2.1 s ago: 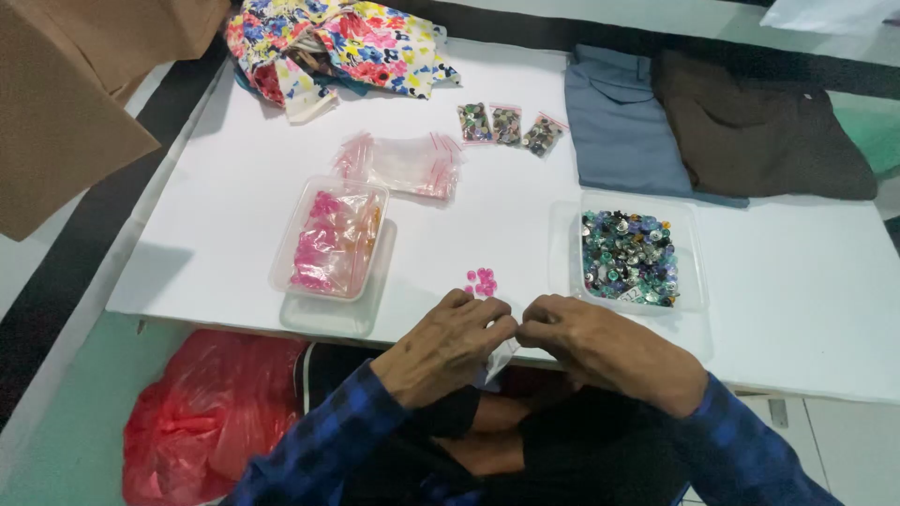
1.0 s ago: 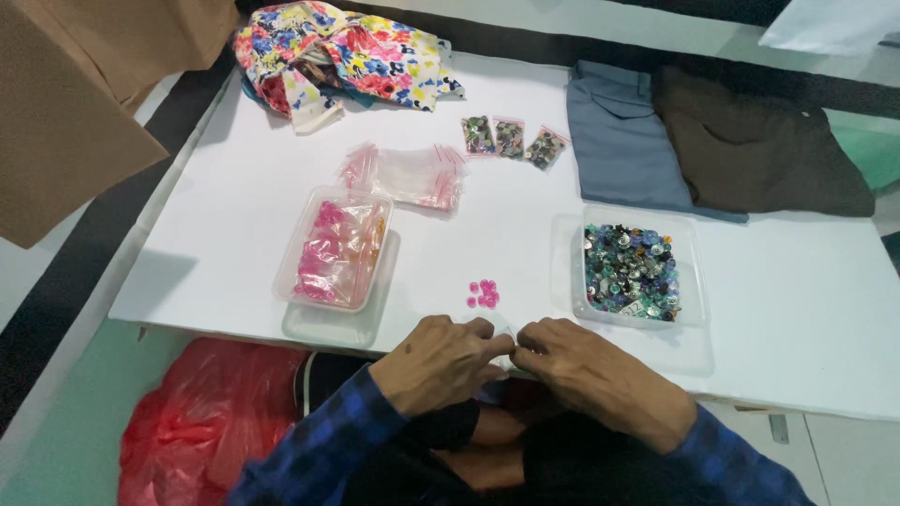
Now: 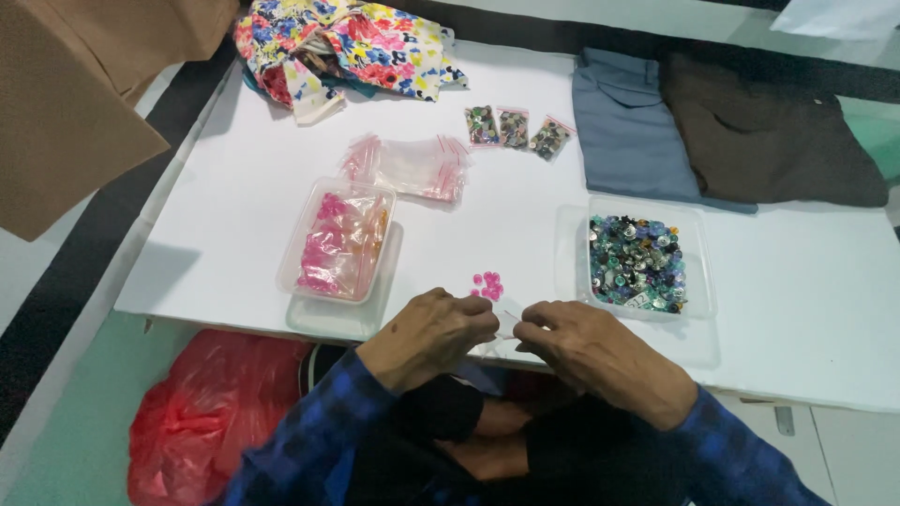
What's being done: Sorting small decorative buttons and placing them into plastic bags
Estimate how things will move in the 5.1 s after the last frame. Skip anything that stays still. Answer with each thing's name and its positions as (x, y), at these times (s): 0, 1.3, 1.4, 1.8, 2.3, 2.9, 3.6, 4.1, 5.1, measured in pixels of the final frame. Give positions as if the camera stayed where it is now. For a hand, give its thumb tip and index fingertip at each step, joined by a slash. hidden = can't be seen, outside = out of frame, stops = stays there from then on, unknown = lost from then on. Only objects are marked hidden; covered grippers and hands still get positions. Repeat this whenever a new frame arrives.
small clear zip bag: (503, 323) (461, 263) (461, 262) (466, 259) (477, 261) (461, 257) (469, 265) stops
bunch of pink buttons: (488, 285) (488, 285) (488, 285) (488, 285) (488, 285) (488, 285) (488, 285) (488, 285) (493, 257)
left hand: (490, 339)/(477, 339) (451, 266)/(455, 254) (453, 264)/(457, 253) (456, 261)/(457, 252) (472, 261)/(476, 247) (454, 259)/(452, 247) (462, 263)/(460, 253) stops
right hand: (525, 350)/(525, 339) (511, 280)/(505, 279) (514, 279)/(505, 274) (509, 256)/(505, 242) (490, 252)/(479, 231) (519, 298)/(498, 273) (498, 253)/(498, 242) (478, 256)/(477, 239) (497, 263)/(494, 252)

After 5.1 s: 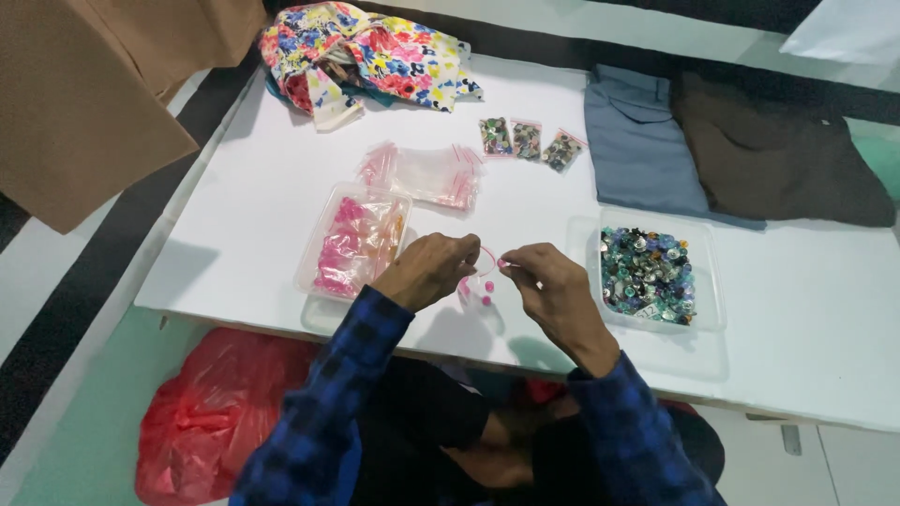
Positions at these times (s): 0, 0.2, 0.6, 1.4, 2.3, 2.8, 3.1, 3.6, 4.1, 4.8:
small clear zip bag: (477, 273) (477, 275) (466, 271) (472, 273) (495, 304) (493, 323) (491, 317) (398, 270) (354, 265) (353, 278)
bunch of pink buttons: (502, 263) (468, 288) (456, 285) (467, 285) (495, 317) (489, 336) (489, 330) hidden hidden (335, 276)
left hand: (468, 271)/(468, 263) (472, 270)/(471, 261) (457, 269)/(454, 257) (465, 269)/(464, 257) (509, 294)/(493, 283) (501, 310)/(491, 300) (499, 307)/(492, 293) (408, 271)/(401, 250) (339, 269)/(341, 238) (348, 269)/(339, 260)
right hand: (506, 269)/(503, 258) (492, 266)/(482, 249) (496, 276)/(497, 261) (487, 260)/(479, 251) (505, 303)/(504, 265) (518, 296)/(501, 298) (506, 295)/(498, 293) (448, 289)/(453, 293) (360, 284)/(354, 274) (360, 308)/(365, 291)

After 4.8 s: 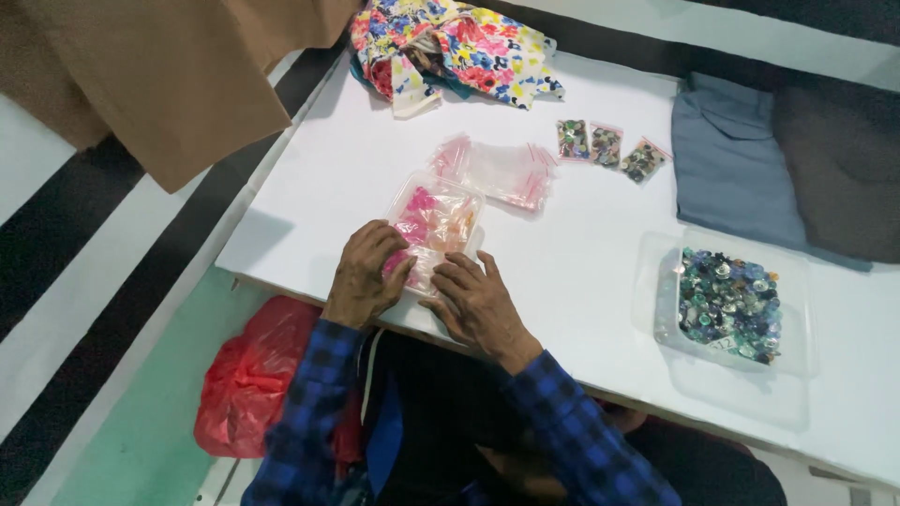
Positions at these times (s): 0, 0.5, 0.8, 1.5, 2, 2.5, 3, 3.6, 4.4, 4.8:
left hand: (416, 258)/(408, 248) (431, 256)/(420, 232) (587, 284)/(593, 270) (696, 309)/(734, 287) (710, 302)/(755, 270) (709, 298)/(735, 281) (721, 297)/(748, 289) (692, 294)/(741, 270) (725, 308)/(733, 263) (699, 284)/(740, 262)
right hand: (425, 299)/(431, 283) (441, 307)/(452, 268) (689, 280)/(683, 263) (758, 323)/(741, 327) (760, 300)/(747, 289) (775, 299)/(760, 274) (788, 295)/(792, 260) (749, 338)/(729, 349) (731, 343)/(698, 347) (754, 318)/(717, 311)

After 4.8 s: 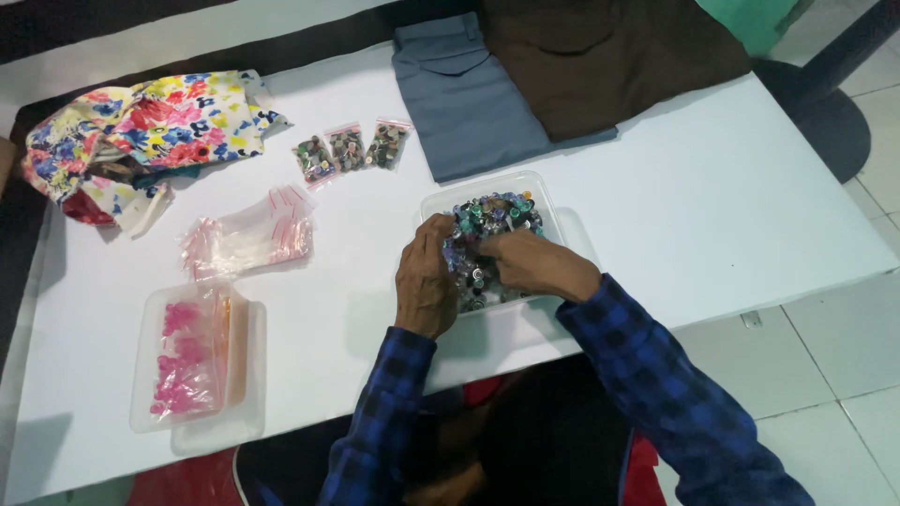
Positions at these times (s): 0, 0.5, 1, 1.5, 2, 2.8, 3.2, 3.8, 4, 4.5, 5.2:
left hand: (439, 260)/(454, 224) (449, 270)/(457, 226) (469, 273)/(474, 249) (444, 279)/(456, 231) (460, 284)/(458, 235) (464, 244)/(472, 236) (461, 236)/(468, 225) (477, 260)/(481, 255) (471, 263)/(483, 253) (467, 254)/(489, 241) (456, 255)/(465, 263)
right hand: (501, 262)/(481, 266) (489, 234)/(484, 218) (527, 245)/(518, 254) (513, 270)/(495, 269) (496, 245)/(484, 230) (517, 251)/(509, 240) (496, 259)/(485, 250) (513, 260)/(507, 250) (510, 249)/(497, 243) (511, 266)/(501, 252) (494, 255)/(487, 242)

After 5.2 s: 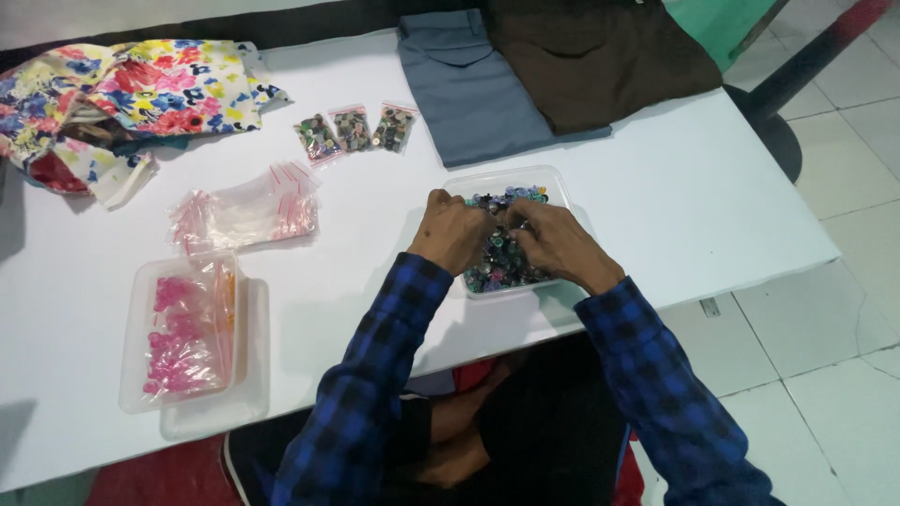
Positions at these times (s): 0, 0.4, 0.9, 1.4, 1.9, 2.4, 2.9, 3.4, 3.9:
left hand: (472, 235)/(480, 243) (474, 244)/(479, 253) (475, 234)/(481, 242) (489, 232)/(480, 230) (480, 231)/(486, 232) (492, 238)/(489, 237) (497, 231)/(496, 231) (478, 240)/(488, 236) (460, 249)/(453, 240)
right hand: (513, 234)/(505, 221) (513, 232)/(506, 223) (512, 229)/(503, 217) (519, 223)/(512, 210) (518, 236)/(505, 209) (510, 240)/(500, 224) (523, 233)/(505, 206) (506, 253)/(506, 250) (473, 245)/(464, 237)

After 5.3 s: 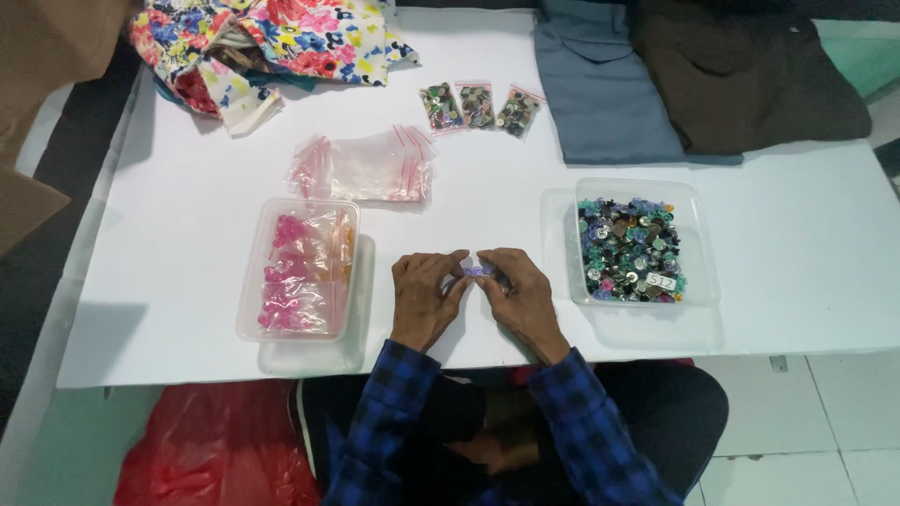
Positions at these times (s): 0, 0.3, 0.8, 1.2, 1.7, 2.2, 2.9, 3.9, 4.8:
left hand: (470, 278)/(469, 258) (472, 284)/(465, 251) (590, 260)/(603, 245) (591, 248)/(602, 241) (590, 225)/(598, 226) (592, 221)/(596, 218) (595, 220)/(600, 214) (646, 230)/(661, 216) (651, 242)/(660, 224)
right hand: (477, 277)/(481, 253) (489, 288)/(497, 257) (598, 241)/(595, 223) (616, 263)/(603, 252) (667, 229)/(654, 207) (650, 226)/(643, 213) (633, 215)/(628, 200) (672, 241)/(666, 218) (671, 248)/(673, 230)

